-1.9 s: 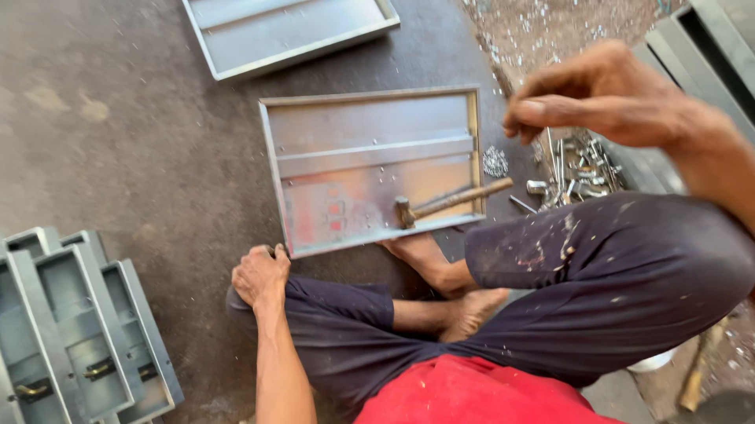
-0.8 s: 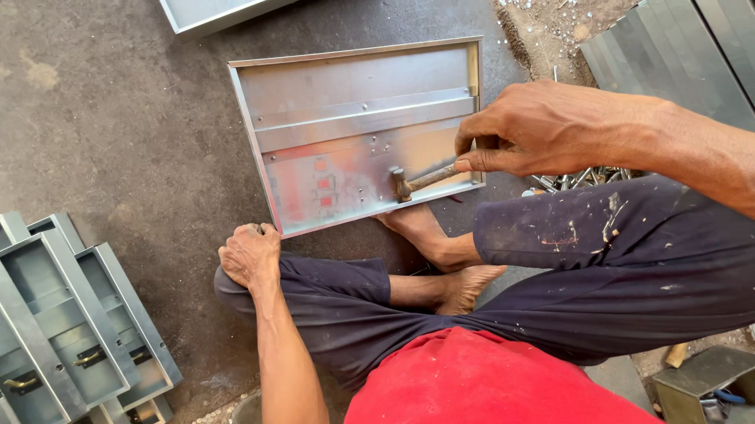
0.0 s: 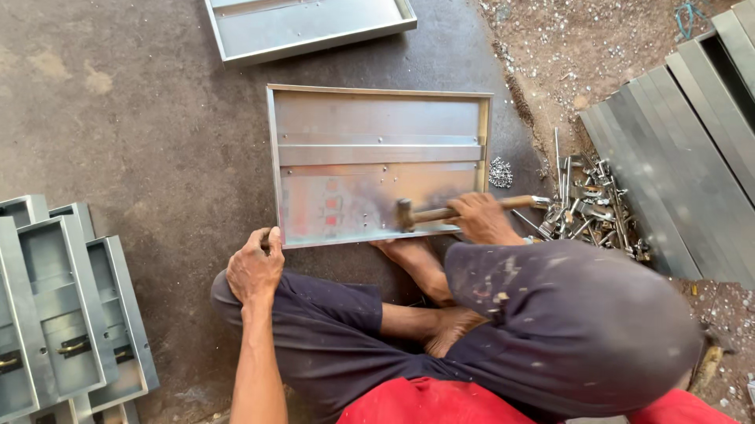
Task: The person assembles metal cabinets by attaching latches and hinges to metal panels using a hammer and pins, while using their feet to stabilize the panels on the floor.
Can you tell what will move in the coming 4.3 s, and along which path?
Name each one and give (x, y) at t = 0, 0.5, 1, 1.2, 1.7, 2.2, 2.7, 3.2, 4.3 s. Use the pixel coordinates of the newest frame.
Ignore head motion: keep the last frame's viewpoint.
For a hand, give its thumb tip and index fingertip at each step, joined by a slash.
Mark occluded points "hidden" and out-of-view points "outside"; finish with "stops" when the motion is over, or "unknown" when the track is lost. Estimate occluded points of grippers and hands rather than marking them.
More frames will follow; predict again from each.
shallow metal tray panel with centre rib: (380, 165) (398, 164) (393, 159) (369, 89) outside outside (295, 11) stops
wooden-handled ball-peen hammer: (460, 211) (483, 213) (504, 216) (504, 216) (504, 216) (504, 216) (504, 216) (504, 216) hidden
rectangular iron block: hidden hidden hidden hidden (371, 120) (371, 120) (337, 113) (364, 150) hidden
flat-faced metal panel: hidden hidden hidden hidden hidden hidden outside outside (346, 131)
left hand: (272, 231)/(265, 231) (357, 248)/(363, 234) (348, 231)/(357, 219) (321, 116)/(332, 97) outside (277, 33)/(272, 21) (362, 118)/(310, 92) (356, 172)/(359, 125) (313, 184)/(308, 178)
right hand: (454, 224)/(451, 212) (535, 306)/(532, 285) (493, 262)/(486, 245) (499, 127)/(487, 109) outside outside outside outside (456, 141)/(448, 151)

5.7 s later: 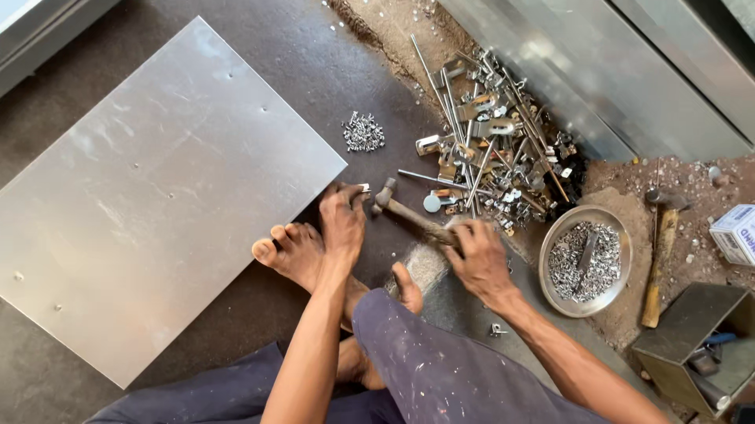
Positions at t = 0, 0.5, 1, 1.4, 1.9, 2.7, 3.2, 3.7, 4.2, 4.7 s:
wooden-handled ball-peen hammer: (425, 224) (418, 221) (417, 240) stops
sliding latch bolt with hasp: hidden hidden hidden hidden hidden hidden hidden (325, 199) (260, 197) (252, 240)
small metal guide bracket: (363, 187) (357, 189) hidden hidden hidden (399, 237) (334, 199) (136, 264) (181, 244) (242, 257)
small metal guide bracket: hidden hidden hidden hidden hidden hidden hidden (162, 244) (150, 250) (138, 257)
left hand: (359, 194)/(361, 187) (358, 194)/(355, 186) (413, 221)/(412, 209) (425, 239)/(429, 209) (430, 229)/(427, 225) (407, 191)/(426, 193) (351, 197)/(345, 191) (150, 275)/(134, 260) (184, 246)/(178, 235) (144, 263)/(134, 244)
right hand: (437, 248)/(450, 226) (431, 250)/(431, 235) (439, 230)/(439, 219) (459, 229)/(462, 217) (459, 215)/(466, 208) (459, 199)/(469, 203) (458, 174)/(474, 176) (336, 197)/(324, 184) (265, 227)/(268, 232) (277, 237)/(274, 249)

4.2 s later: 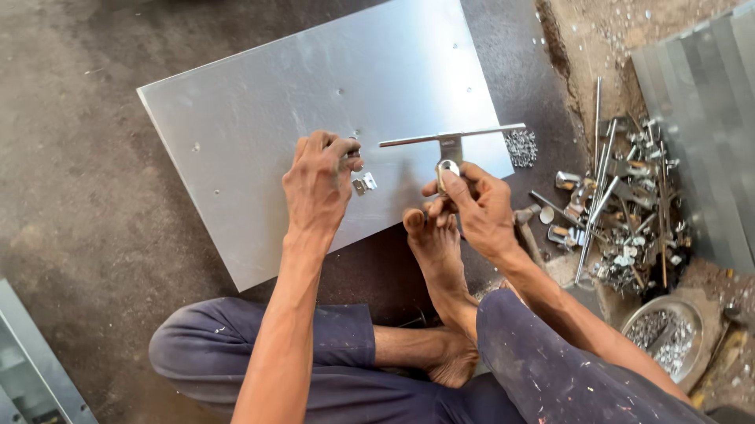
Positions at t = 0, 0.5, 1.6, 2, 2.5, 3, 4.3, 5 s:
sliding latch bolt with hasp: (451, 144) (409, 180) (378, 173) (367, 196) (365, 191) (370, 192) (370, 187) (365, 189)
small metal guide bracket: (353, 154) (391, 192) (355, 180) (374, 212) (372, 206) (375, 207) (370, 206) (365, 208)
small metal guide bracket: (329, 148) (311, 148) (397, 133) (354, 162) (349, 156) (352, 157) (342, 140) (342, 142)
short red pencil: (456, 217) (456, 217) (456, 217) (456, 217) (456, 217) (456, 217) (441, 194) (390, 205)
left hand: (353, 157)/(356, 145) (311, 157)/(313, 135) (392, 234)/(382, 217) (367, 231)/(362, 212) (367, 221)/(363, 206) (359, 212)/(357, 199) (371, 197)/(335, 133) (374, 195)/(336, 133)
right hand: (446, 174)/(434, 180) (439, 188)/(424, 197) (408, 190)/(387, 186) (394, 200)/(377, 181) (404, 188)/(369, 180) (413, 186)/(373, 180) (437, 202)/(437, 189) (389, 212)/(384, 200)

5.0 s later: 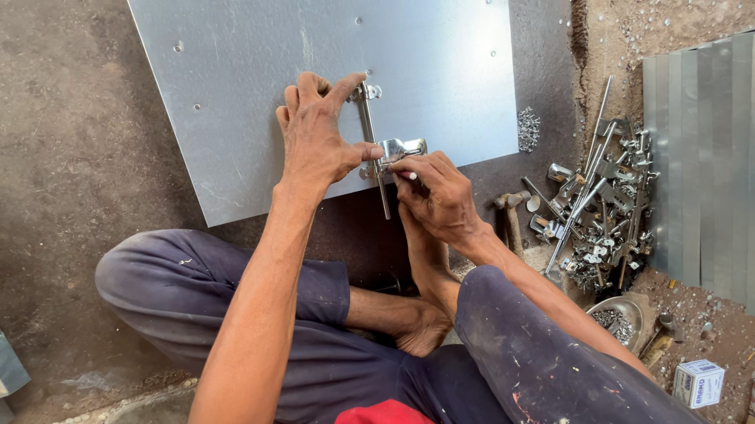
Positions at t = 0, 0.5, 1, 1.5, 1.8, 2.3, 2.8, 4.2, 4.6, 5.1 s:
sliding latch bolt with hasp: (377, 151) (375, 149) (374, 150) (375, 152) (375, 153) (378, 157) (388, 153) (377, 160) (368, 158) (302, 225)
small metal guide bracket: (367, 92) (366, 93) (367, 93) (362, 94) (363, 95) (359, 98) (376, 93) (366, 94) (365, 98) (354, 210)
short red pencil: (403, 173) (387, 179) (381, 182) (391, 85) (386, 89) (365, 99) (449, 158) (433, 154) (473, 195) (476, 182)
left hand: (385, 160)/(363, 81) (384, 160)/(361, 82) (383, 159)/(361, 82) (380, 160)/(359, 81) (381, 161)/(361, 83) (379, 160)/(356, 79) (391, 153)/(365, 98) (403, 168)/(405, 150) (382, 146)/(362, 97) (352, 246)/(370, 209)
right hand: (398, 181)/(398, 166) (381, 187)/(379, 171) (380, 189)/(376, 172) (386, 90)/(384, 78) (384, 96)/(383, 83) (366, 110)/(361, 92) (453, 149)/(438, 157) (425, 161)/(426, 147) (466, 201)/(472, 194) (463, 180)/(468, 173)

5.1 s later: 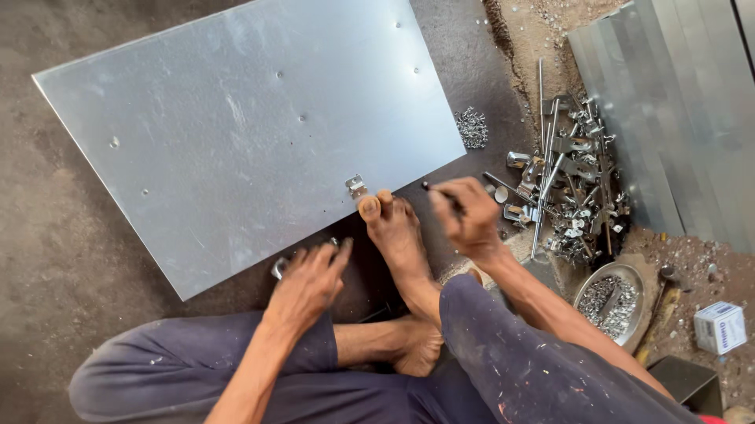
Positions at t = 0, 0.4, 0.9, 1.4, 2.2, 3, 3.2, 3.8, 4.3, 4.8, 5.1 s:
wooden-handled ball-peen hammer: (489, 238) (489, 238) (489, 238) (489, 238) (489, 238) (531, 284) (508, 298) (512, 338) (516, 346) (554, 393) (579, 380)
flat-faced metal panel: (254, 130) (254, 130) (254, 130) (309, 144) (307, 138) stops
sliding latch bolt with hasp: (287, 266) (319, 260) (319, 260) (319, 260) (319, 260) (319, 260) (319, 260) hidden hidden hidden hidden
small metal latch staple: (355, 186) (378, 189) (463, 153) hidden hidden hidden hidden hidden hidden hidden hidden
short red pencil: (439, 194) (482, 173) stops
round-headed steel punch: hidden hidden hidden hidden hidden (309, 264) (305, 183) (345, 191) (335, 185) (350, 191) (354, 187)
left hand: (340, 276)/(349, 238) (372, 263)/(368, 255) (348, 297)/(346, 299) (228, 232)/(243, 236) (272, 235)/(277, 235) (333, 274)/(332, 263) (330, 209)/(324, 193) (347, 196)/(349, 184) (343, 190)/(343, 181) (355, 193)/(356, 180) (354, 188)/(355, 177)
right hand: (431, 193)/(434, 186) (407, 199)/(407, 187) (480, 163)/(479, 161) (450, 150)/(442, 156) (468, 153)/(463, 161) (525, 287)/(523, 265) (505, 279)/(498, 250) (493, 274)/(477, 244) (484, 276)/(478, 255) (494, 278)/(483, 252) (494, 269)/(487, 246)

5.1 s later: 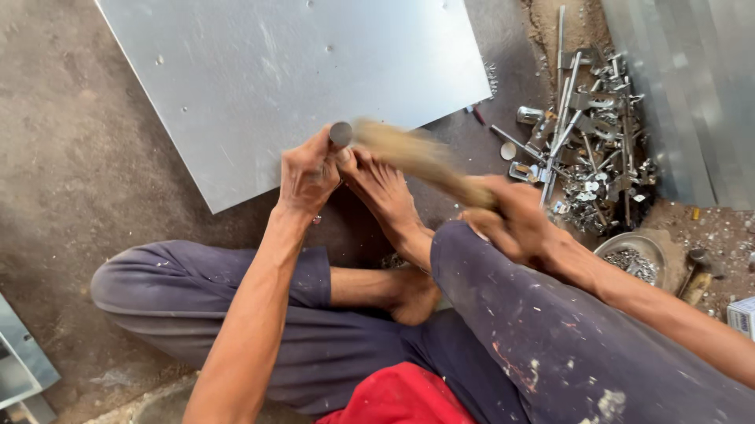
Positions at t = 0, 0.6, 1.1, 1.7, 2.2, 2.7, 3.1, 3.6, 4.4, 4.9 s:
wooden-handled ball-peen hammer: (434, 168) (489, 138) (416, 153) (410, 166) (428, 155) (446, 131) (443, 113) (465, 142) (474, 122) (476, 89)
round-headed steel punch: (340, 137) (345, 132) (341, 129) (345, 146) (360, 134) (363, 97) (361, 96) (367, 109) (324, 123) (161, 157)
left hand: (340, 138)/(340, 127) (341, 139)/(347, 128) (335, 132)/(339, 123) (343, 145)/(344, 136) (346, 137)/(352, 124) (367, 110)/(367, 100) (365, 101)/(363, 96) (370, 116)/(371, 109) (314, 131)/(314, 113) (176, 164)/(167, 156)
right hand: (470, 201)/(465, 182) (492, 191)/(486, 185) (460, 197)/(462, 193) (457, 203)/(457, 197) (466, 194)/(468, 195) (468, 179)/(474, 189) (472, 163)/(477, 171) (483, 191)/(490, 197) (479, 165)/(488, 178) (472, 142)/(484, 134)

